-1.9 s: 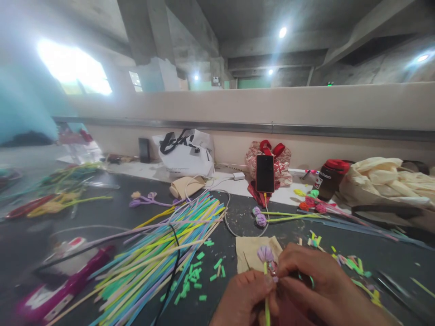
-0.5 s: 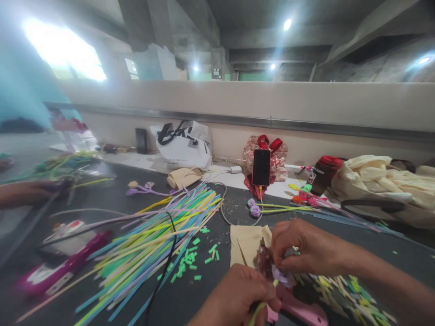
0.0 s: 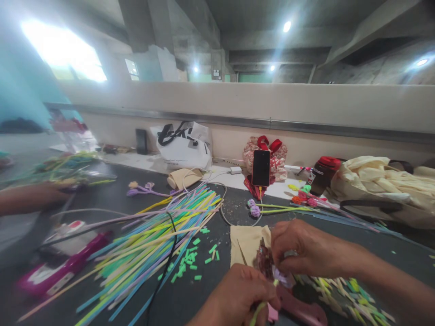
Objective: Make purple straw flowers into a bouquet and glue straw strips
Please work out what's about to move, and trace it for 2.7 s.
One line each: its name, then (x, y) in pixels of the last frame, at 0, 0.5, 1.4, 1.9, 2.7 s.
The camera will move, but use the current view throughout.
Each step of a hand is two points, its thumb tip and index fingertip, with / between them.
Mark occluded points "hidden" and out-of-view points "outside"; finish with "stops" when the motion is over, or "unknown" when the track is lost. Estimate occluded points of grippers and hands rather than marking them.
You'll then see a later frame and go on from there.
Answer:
purple straw flower with green stem: (279, 276) (280, 274) (283, 270) (285, 267) (266, 239)
right hand: (283, 268)/(280, 279) (280, 266)/(279, 280) (301, 269)/(278, 242) (291, 311)/(272, 272) (281, 248)/(263, 234)

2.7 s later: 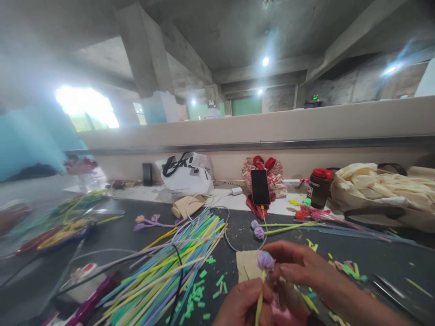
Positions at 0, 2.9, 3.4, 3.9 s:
purple straw flower with green stem: (266, 263) (284, 290) (281, 293) (278, 281)
right hand: (279, 270)/(264, 257) (280, 314)/(274, 301) (278, 291)/(275, 298) (285, 277)/(269, 260)

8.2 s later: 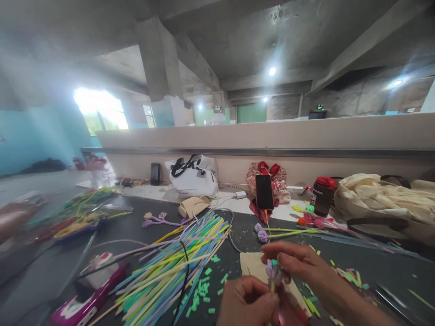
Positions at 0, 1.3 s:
left hand: (282, 295)/(275, 309) (274, 301)/(275, 309)
right hand: (276, 257)/(263, 254) (269, 277)/(257, 265)

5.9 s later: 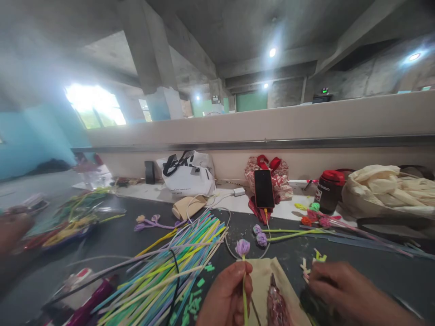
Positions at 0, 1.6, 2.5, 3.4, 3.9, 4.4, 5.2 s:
purple straw flower with green stem: (243, 249) hidden (244, 250) (245, 250) (238, 250) (236, 259) (235, 264)
purple straw flower with green stem: (262, 240) (269, 228) (254, 246) stops
purple straw flower with green stem: (257, 230) (257, 230) (257, 230) (257, 226) (269, 184) (274, 183) (229, 261)
right hand: (311, 285)/(320, 303) (281, 234)/(282, 239) (272, 236)/(271, 240) (274, 224)/(271, 227) (276, 199)/(275, 203) (280, 208)/(283, 214) outside

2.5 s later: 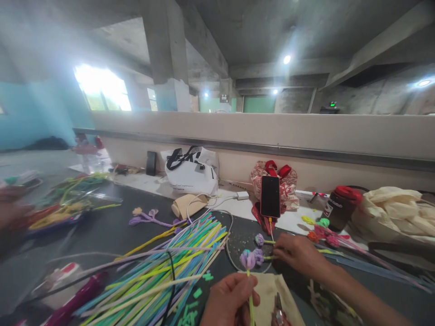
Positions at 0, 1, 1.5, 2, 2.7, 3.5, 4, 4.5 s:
purple straw flower with green stem: (247, 261) (249, 261) (241, 260) (239, 271) (238, 276) stops
purple straw flower with green stem: (259, 239) (262, 236) (285, 193) (298, 195) (261, 290) hidden (235, 270) outside
left hand: (254, 276)/(253, 290) (254, 277)/(252, 294) (247, 276)/(243, 290) (234, 273)/(237, 281) unknown
right hand: (279, 249)/(277, 253) (282, 237)/(278, 239) (295, 212)/(292, 216) (311, 226)/(310, 232) unknown

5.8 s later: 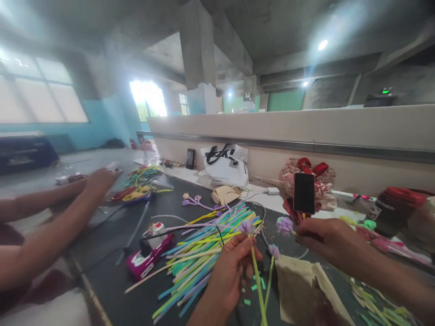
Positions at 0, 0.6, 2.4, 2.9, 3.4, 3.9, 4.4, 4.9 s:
purple straw flower with green stem: (285, 225) (284, 233) outside outside outside outside outside outside
right hand: (300, 236)/(301, 242) (293, 240)/(301, 250) unknown

